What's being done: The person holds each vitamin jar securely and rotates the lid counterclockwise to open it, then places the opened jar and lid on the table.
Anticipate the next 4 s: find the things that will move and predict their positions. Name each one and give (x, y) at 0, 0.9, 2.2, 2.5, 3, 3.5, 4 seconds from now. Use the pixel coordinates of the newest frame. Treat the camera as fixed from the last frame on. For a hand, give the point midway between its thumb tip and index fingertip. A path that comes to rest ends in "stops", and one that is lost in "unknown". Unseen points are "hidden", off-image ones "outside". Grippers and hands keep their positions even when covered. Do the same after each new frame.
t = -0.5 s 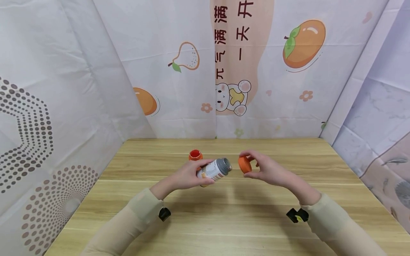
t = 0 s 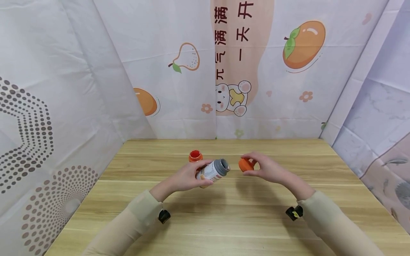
orange jar lid: (246, 165) (247, 173) (248, 177) stops
right hand: (242, 168) (244, 178) (246, 181) (246, 177) (250, 171) (254, 176) (256, 177)

